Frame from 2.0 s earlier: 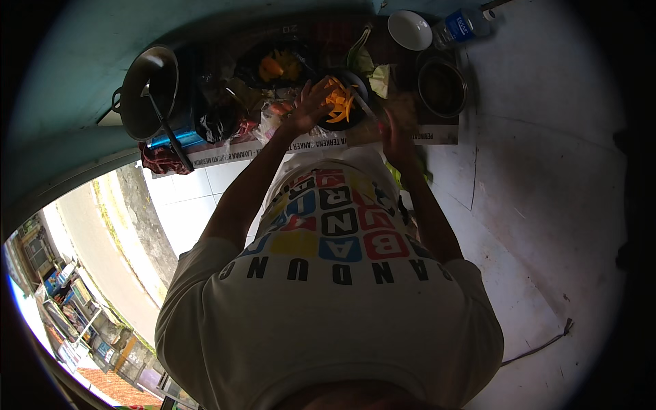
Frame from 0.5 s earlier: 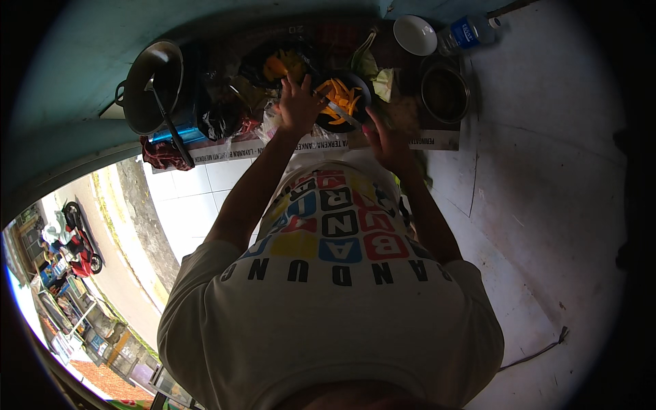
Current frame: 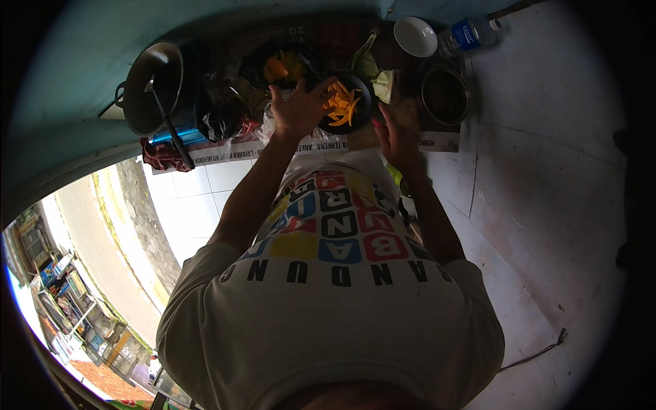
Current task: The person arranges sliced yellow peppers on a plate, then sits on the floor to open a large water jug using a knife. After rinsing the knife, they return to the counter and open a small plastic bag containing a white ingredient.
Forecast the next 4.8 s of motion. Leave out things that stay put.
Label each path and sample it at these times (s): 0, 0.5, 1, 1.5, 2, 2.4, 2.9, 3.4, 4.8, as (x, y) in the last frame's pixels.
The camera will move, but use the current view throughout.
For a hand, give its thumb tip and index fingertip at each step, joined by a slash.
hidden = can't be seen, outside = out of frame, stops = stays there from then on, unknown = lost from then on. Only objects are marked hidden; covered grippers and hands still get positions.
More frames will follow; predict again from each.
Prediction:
knife with pink handle: (372, 119) (377, 121) (366, 115) (373, 115) (371, 115) (375, 119) (367, 119) (361, 116) (365, 101)
left hand: (266, 83)/(307, 71) (263, 86)/(306, 78) (304, 93)/(315, 68) (328, 111)/(320, 82) (332, 119)/(343, 91) (331, 125)/(336, 95) (304, 88)/(334, 92) (311, 89)/(332, 94) (324, 105)/(329, 101)
right hand: (378, 127)/(382, 105) (382, 129)/(388, 111) (379, 131)/(383, 113) (384, 132)/(393, 112) (381, 131)/(390, 107) (386, 137)/(395, 112) (370, 129)/(379, 109) (373, 132)/(379, 115) (358, 111)/(349, 119)

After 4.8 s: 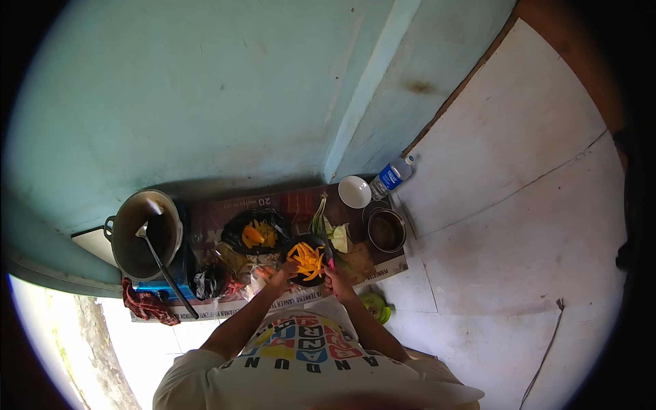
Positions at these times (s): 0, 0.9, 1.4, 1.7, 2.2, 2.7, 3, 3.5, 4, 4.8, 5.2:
knife with pink handle: (330, 256) (316, 263) (304, 290) (297, 311) (286, 325) (286, 360) (296, 375) (296, 378) (288, 385) outside outside
large clear water jug with red handle: hidden hidden hidden hidden hidden (346, 359) (342, 355) (340, 354) (340, 353) (305, 352) (250, 358)
blue jug cap: hidden hidden hidden hidden hidden hidden (354, 365) (351, 365) (336, 365) (307, 363) (250, 367)
left hand: (296, 266)/(298, 263) (307, 270)/(308, 276) (296, 278)/(297, 280) (287, 298)/(293, 300) (257, 319)/(270, 309) (266, 349)/(278, 349) (278, 365)/(292, 366) (276, 370)/(289, 370) (269, 381)/(281, 377) outside outside
right hand: (326, 266)/(320, 273) (316, 287)/(323, 288) (313, 309)/(320, 303) (312, 334)/(315, 321) (326, 328)/(324, 325) (358, 366)/(353, 369) (343, 374)/(348, 370) (330, 363)/(332, 365) (342, 365)/(348, 363) (312, 367)/(317, 360) (257, 372)/(264, 362)

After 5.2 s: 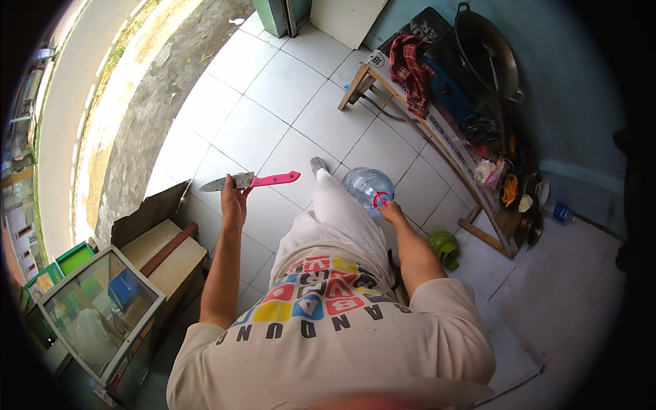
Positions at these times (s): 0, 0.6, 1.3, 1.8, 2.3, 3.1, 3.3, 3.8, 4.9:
knife with pink handle: (251, 181) (171, 126) (134, 86) (138, 66) (155, 74) (184, 59) (181, 61) (181, 60) (230, 53)
large clear water jug with red handle: (369, 191) (294, 114) (244, 69) (231, 68) stops
blue jug cap: (382, 200) (290, 111) (231, 59) (216, 53) (216, 53) hidden hidden hidden (413, 68)
left hand: (225, 176)/(240, 175) (150, 122)/(163, 121) (122, 80)/(132, 81) (129, 59)/(137, 62) (147, 66)/(154, 70) (172, 50)/(183, 51) (169, 51)/(181, 51) (171, 49)/(182, 50) (226, 35)/(235, 42)
right hand: (374, 208)/(383, 205) (288, 128)/(293, 127) (235, 73)/(237, 75) (214, 78)/(221, 73) (208, 65)/(218, 58) (217, 55)/(217, 53) (216, 57)/(217, 56) (217, 55)/(216, 55) (410, 67)/(424, 71)

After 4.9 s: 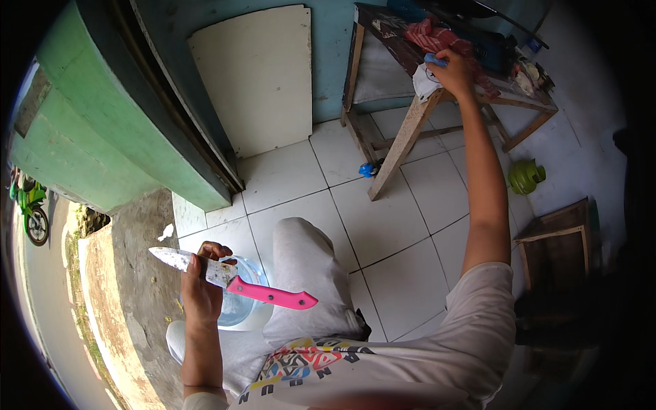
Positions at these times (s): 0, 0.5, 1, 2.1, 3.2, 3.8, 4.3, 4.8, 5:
knife with pink handle: (231, 279) (146, 299) (147, 298) (137, 324) (184, 341) (181, 345) (181, 346) (181, 341) (179, 341)
large clear water jug with red handle: (238, 297) (238, 297) (225, 284) (204, 291) (201, 303) stops
blue jug cap: (436, 60) (424, 68) (424, 68) hidden hidden hidden hidden hidden hidden
left hand: (188, 257)/(216, 253) (112, 300)/(123, 285) (125, 293)/(136, 288) (122, 320)/(128, 315) (178, 339)/(186, 340) (177, 340)/(184, 336) (177, 341)/(182, 339) stops
right hand: (427, 65)/(439, 56) (249, 260)/(237, 205) (215, 306)/(208, 267) (166, 310)/(162, 290) (173, 339)/(169, 329) (180, 341)/(176, 336) (182, 342)/(178, 336) (178, 340)/(173, 333) (178, 340)/(173, 333)

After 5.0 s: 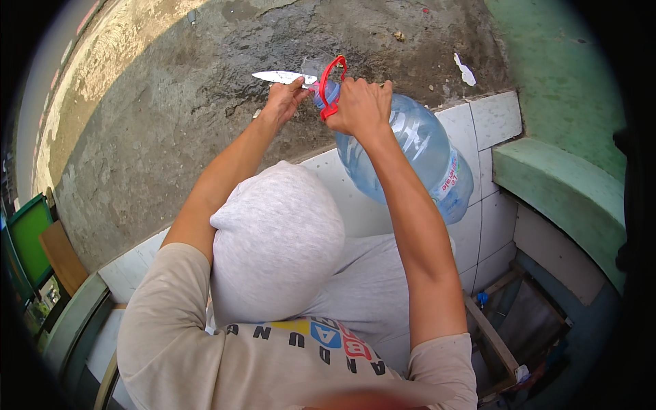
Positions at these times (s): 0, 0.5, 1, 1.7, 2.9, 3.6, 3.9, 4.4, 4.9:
knife with pink handle: (301, 80) (308, 75) (311, 76) (325, 74) (400, 45) (429, 39) (409, 34) (400, 42) (439, 75)
large clear water jug with red handle: (402, 152) (399, 153) (399, 156) (405, 159) (474, 240) (462, 260) (460, 259) (467, 251) (467, 221)
left hand: (302, 77)/(303, 78) (300, 66)/(305, 74) (299, 62)/(305, 74) (320, 64)/(325, 77) (411, 29)/(417, 35) (449, 29)/(458, 50) (427, 33)/(432, 38) (429, 36)/(423, 40) (467, 67)/(466, 68)
right hand: (339, 116)/(350, 103) (337, 118)/(344, 107) (334, 123)/(340, 111) (347, 124)/(360, 110) (488, 244)/(515, 239) (467, 279)/(492, 280) (467, 278)/(492, 280) (473, 256)/(504, 251) (472, 196)/(494, 171)

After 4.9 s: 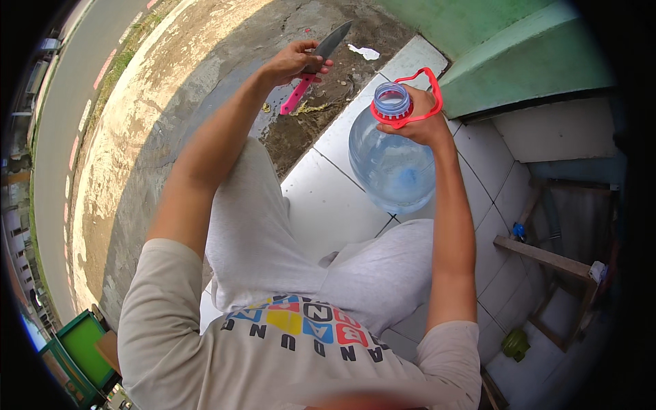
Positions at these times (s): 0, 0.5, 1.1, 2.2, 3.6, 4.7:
knife with pink handle: (311, 72) (273, 112) (265, 145) (267, 141) (274, 134) (224, 103)
large clear water jug with red handle: (395, 154) (352, 147) (329, 147) (325, 149) (330, 148) (405, 174)
left hand: (322, 52)/(327, 52) (272, 97)/(276, 93) (263, 134)/(263, 128) (261, 131)/(259, 124) (264, 127)/(261, 117) (242, 99)/(245, 98)
right hand: (378, 131)/(387, 100) (316, 124)/(318, 105) (281, 145)/(288, 127) (276, 148)/(285, 129) (297, 132)/(303, 112) (427, 175)/(441, 140)

